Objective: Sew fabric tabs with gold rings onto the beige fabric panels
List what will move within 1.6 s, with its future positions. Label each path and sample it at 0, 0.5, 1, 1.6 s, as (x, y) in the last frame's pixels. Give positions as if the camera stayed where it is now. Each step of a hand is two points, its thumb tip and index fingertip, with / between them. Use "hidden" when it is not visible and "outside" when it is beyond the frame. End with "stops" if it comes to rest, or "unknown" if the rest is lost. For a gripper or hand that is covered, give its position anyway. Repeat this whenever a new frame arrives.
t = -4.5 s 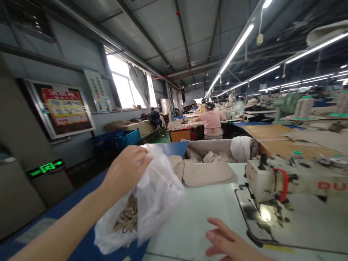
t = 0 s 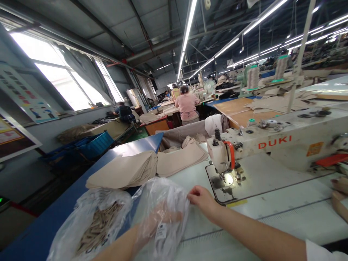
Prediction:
clear plastic bag with label: (162, 214) (164, 213) (171, 210) (172, 201)
white cloth wrap with gold rings: hidden hidden (107, 209) (132, 216)
right hand: (188, 198)/(191, 197) (188, 184)/(194, 185) (200, 184)/(201, 186) (194, 189)/(195, 187)

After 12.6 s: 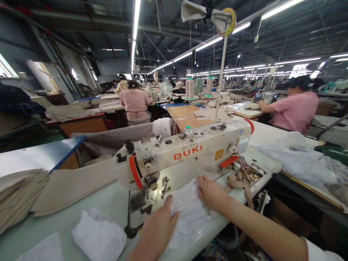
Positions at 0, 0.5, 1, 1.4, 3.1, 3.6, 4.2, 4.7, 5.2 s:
white cloth wrap with gold rings: (189, 210) (187, 207) (188, 208) (186, 202) (184, 196) (188, 190) (188, 190) (189, 187) (190, 188)
left hand: (174, 213)/(171, 198) (157, 216)/(161, 206) (158, 203)/(167, 201) (155, 202)/(158, 207) (166, 194)/(162, 195) unknown
right hand: (202, 190)/(198, 185) (211, 183)/(203, 178) (204, 186)/(203, 191) (213, 178)/(210, 177) (202, 180)/(194, 166) (198, 160)/(195, 159) (191, 174)/(188, 170) (198, 173)/(194, 171) (195, 164)/(195, 169)

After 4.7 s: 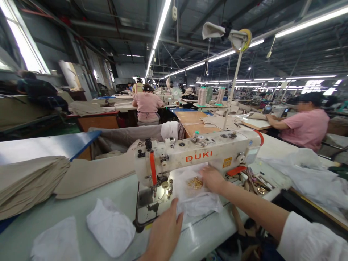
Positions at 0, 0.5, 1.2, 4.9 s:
right hand: (204, 178)/(200, 175) (203, 168)/(202, 173) (206, 163)/(206, 171) (207, 207)/(199, 199)

